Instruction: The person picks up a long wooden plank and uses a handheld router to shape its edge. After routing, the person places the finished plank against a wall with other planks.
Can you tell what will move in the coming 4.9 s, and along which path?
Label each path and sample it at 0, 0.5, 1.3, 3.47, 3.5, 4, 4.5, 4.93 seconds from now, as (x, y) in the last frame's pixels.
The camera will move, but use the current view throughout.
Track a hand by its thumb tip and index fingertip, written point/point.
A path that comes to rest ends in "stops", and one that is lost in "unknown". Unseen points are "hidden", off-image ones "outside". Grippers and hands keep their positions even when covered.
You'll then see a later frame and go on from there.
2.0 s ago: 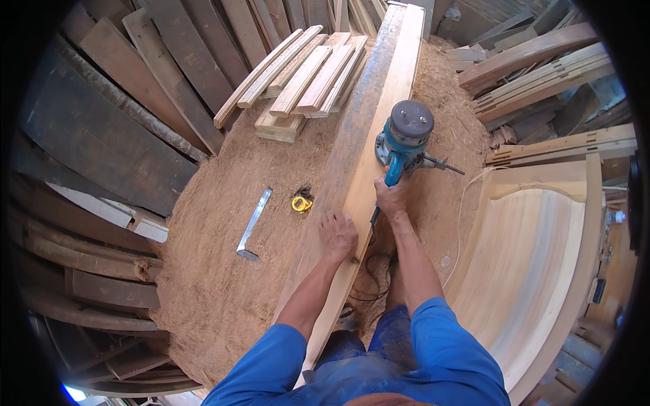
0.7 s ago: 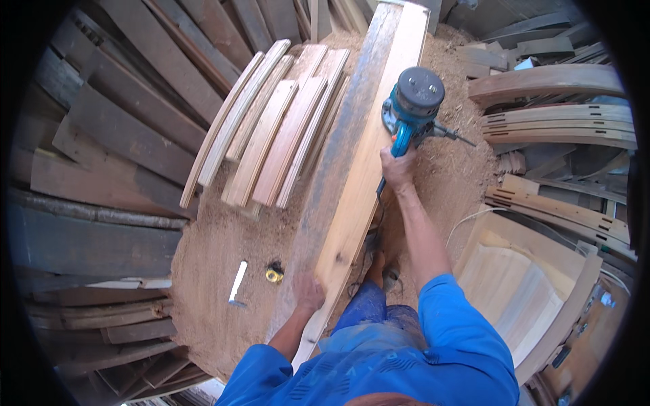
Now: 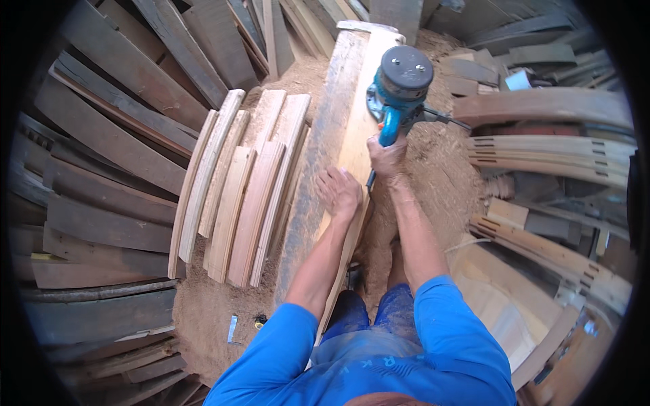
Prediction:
teal handheld electric router: (400, 86) (413, 14) (425, 167) (421, 188) stops
long pale knotty wooden plank: (341, 254) (343, 222) (341, 220) (297, 265) (298, 268) (302, 274) (298, 304) (299, 289)
left hand: (344, 171)/(333, 172) (341, 187)/(331, 185) (332, 192)/(325, 190) (321, 215)/(310, 187) (320, 218)/(309, 193) (314, 285)/(298, 271) (324, 302)/(306, 286) (330, 289)/(306, 281)
right hand: (373, 137)/(381, 123) (397, 39)/(401, 32) (427, 160)/(429, 164) (413, 242)/(411, 237) (414, 241)/(412, 238) (414, 234)/(409, 236) (359, 251)/(355, 244) (319, 185)/(339, 175)

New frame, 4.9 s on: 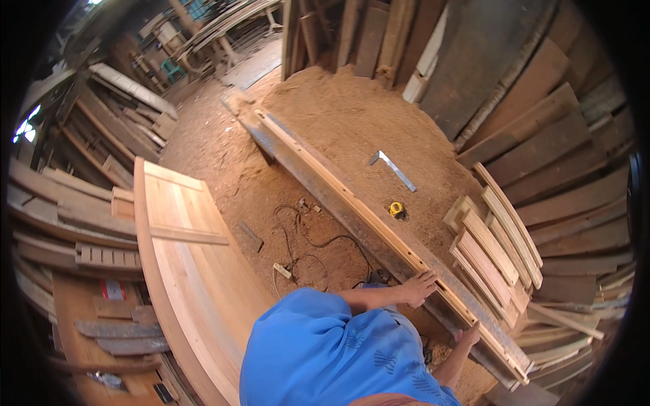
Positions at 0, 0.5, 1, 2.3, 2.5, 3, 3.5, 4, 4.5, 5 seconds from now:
long pale knotty wooden plank: (416, 264) (417, 262) (388, 248) (391, 273) (408, 269) (436, 294) outside outside hidden hidden
left hand: (421, 301)/(434, 286) (392, 275)/(385, 263) (372, 217)/(367, 222) (349, 197)/(357, 195) (381, 177)/(392, 171) (467, 182)/(504, 174) outside outside outside outside
right hand: (478, 320)/(471, 330) (478, 313)/(471, 315) (475, 324)/(468, 324) (429, 353)/(431, 346) (420, 357)/(424, 345) (397, 359)/(410, 345) (383, 372)/(379, 362) outside unknown

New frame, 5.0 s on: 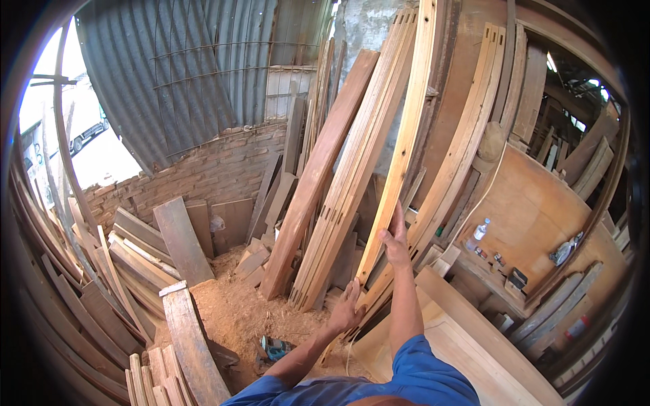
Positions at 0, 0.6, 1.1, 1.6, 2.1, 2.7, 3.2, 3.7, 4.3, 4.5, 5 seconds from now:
long pale knotty wooden plank: (389, 203) (415, 209) (416, 208) (420, 218) (423, 225) (418, 229) (419, 246) (440, 276) (467, 276) (480, 264) (473, 283)
left hand: (363, 304)/(354, 278) (314, 380)/(312, 376) (291, 384)/(285, 383) (253, 391)/(335, 356) outside (285, 342)/(335, 331) (375, 331)/(375, 319) (406, 341)/(391, 306) (415, 329)/(421, 293) (413, 327)/(422, 294) (423, 331)/(434, 293)
right hand: (384, 231)/(396, 200) (400, 231)/(418, 205) (403, 225)/(408, 211) (409, 228)/(413, 217) (418, 234)/(423, 219) (415, 235)/(421, 221) (422, 241)/(434, 228) (443, 274)/(451, 263) (500, 267)/(486, 242) (494, 263)/(489, 238) (507, 263)/(513, 242)

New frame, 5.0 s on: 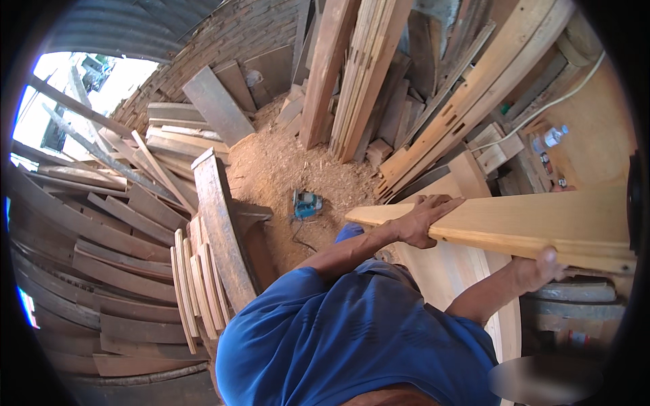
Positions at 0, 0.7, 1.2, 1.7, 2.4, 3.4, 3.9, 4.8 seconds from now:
long pale knotty wooden plank: (503, 223) (454, 93) outside outside stops
left hand: (432, 240)/(460, 196) (394, 147)/(411, 108) (344, 155)/(346, 143) (360, 133)/(361, 115) (412, 27)/(404, 7) (413, 34)/(404, 11) (413, 35)/(402, 14) (418, 30)/(405, 13)
right hand: (555, 244)/(582, 202) (436, 79)/(476, 67) (409, 9)/(450, 4) (411, 4)/outside (492, 80)/(514, 83) (502, 68)/(529, 76) stops

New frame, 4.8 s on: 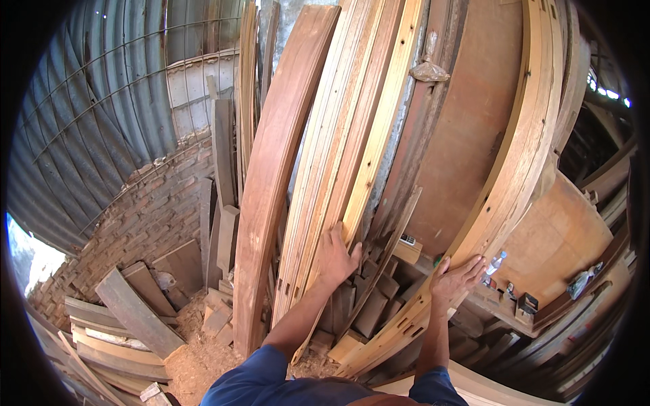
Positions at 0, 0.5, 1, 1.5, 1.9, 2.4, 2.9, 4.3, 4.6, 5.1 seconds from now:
long pale knotty wooden plank: (363, 191) (365, 196) (448, 226) (485, 253) (462, 234) (439, 202) (397, 207) (353, 200) (380, 189) (406, 181)
left hand: (357, 246)/(341, 226) (355, 247)/(341, 236) (387, 310)/(376, 295) (403, 312)/(408, 302) (396, 305)/(392, 290) (392, 309)/(364, 263) (374, 299)/(348, 261) (351, 297)/(313, 262) (364, 288)/(332, 252) (379, 282)/(354, 248)
right hand: (450, 259)/(481, 257) (449, 257)/(480, 254) (410, 254)/(453, 226) (455, 294)/(477, 272) (451, 271)/(455, 254) (421, 242)/(429, 229) (393, 234)/(402, 222) (351, 240)/(364, 214) (372, 227)/(382, 209) (395, 221)/(404, 205)

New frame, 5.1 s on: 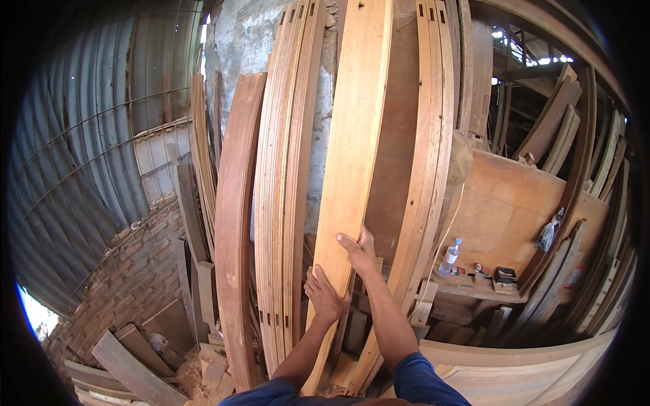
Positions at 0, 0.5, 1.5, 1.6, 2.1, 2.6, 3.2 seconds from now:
long pale knotty wooden plank: (343, 203) (336, 220) (359, 236) (359, 238) (314, 218) (308, 215) (300, 214)
left hand: (345, 293)/(314, 267) (342, 305)/(309, 276) (339, 320)/(331, 282) (338, 320)/(331, 281) (314, 276)/(281, 251) (305, 273)/(283, 250) (411, 269)/(397, 240)
right hand: (337, 234)/(343, 221) (344, 252)/(339, 231) (325, 274)/(361, 238) (324, 273)/(362, 234) (298, 248)/(324, 225) (345, 247)/(359, 223) (426, 230)/(440, 226)

